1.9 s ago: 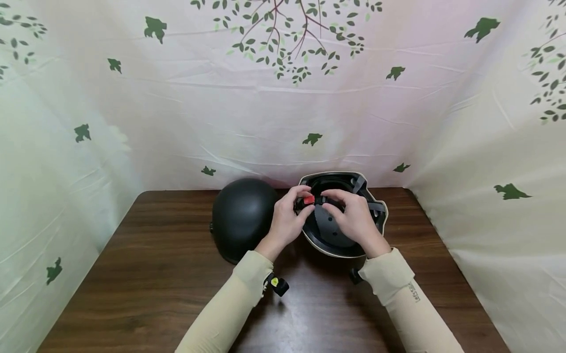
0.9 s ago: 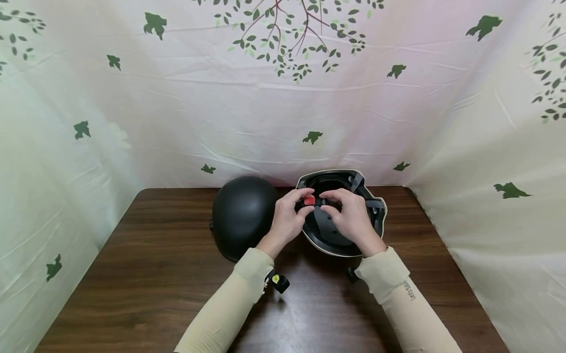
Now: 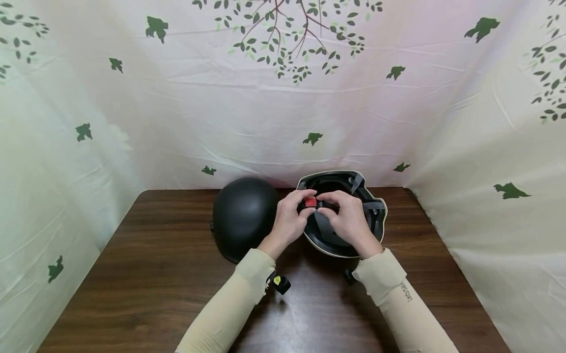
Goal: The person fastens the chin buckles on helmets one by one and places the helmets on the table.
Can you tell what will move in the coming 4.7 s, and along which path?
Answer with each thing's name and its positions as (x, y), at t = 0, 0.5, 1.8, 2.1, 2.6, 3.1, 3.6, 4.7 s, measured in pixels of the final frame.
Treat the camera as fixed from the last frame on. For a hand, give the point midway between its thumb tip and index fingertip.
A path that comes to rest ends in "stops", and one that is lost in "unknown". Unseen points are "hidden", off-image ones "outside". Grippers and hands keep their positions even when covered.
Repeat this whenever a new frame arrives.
left hand: (320, 200) (322, 201) (311, 223) (309, 222) (306, 219) (307, 219) (306, 224) (315, 236)
right hand: (323, 204) (324, 204) (381, 201) (384, 204) (386, 207) (391, 207) (389, 203) (374, 199)

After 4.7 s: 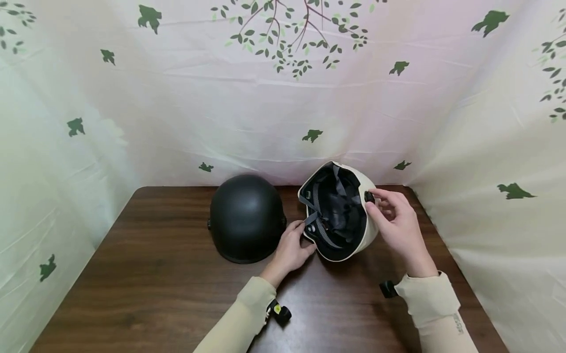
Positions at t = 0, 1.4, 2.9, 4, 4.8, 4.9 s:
left hand: (314, 235) (364, 199) (362, 199) (340, 194) (328, 191) (329, 191)
right hand: (375, 198) (372, 194) (371, 199) stops

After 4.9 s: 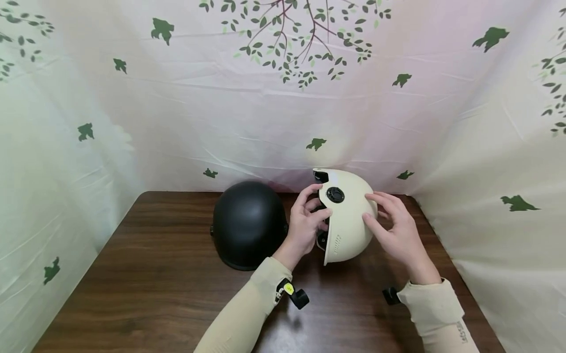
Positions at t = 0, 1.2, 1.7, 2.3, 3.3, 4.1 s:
cream helmet: (345, 215) (346, 217) (345, 217) (344, 219) (342, 229) (335, 228)
left hand: (333, 199) (320, 201) (320, 203) (320, 205) (326, 218) (305, 213)
right hand: (371, 207) (374, 207) (376, 208) (377, 210) (368, 222) (355, 225)

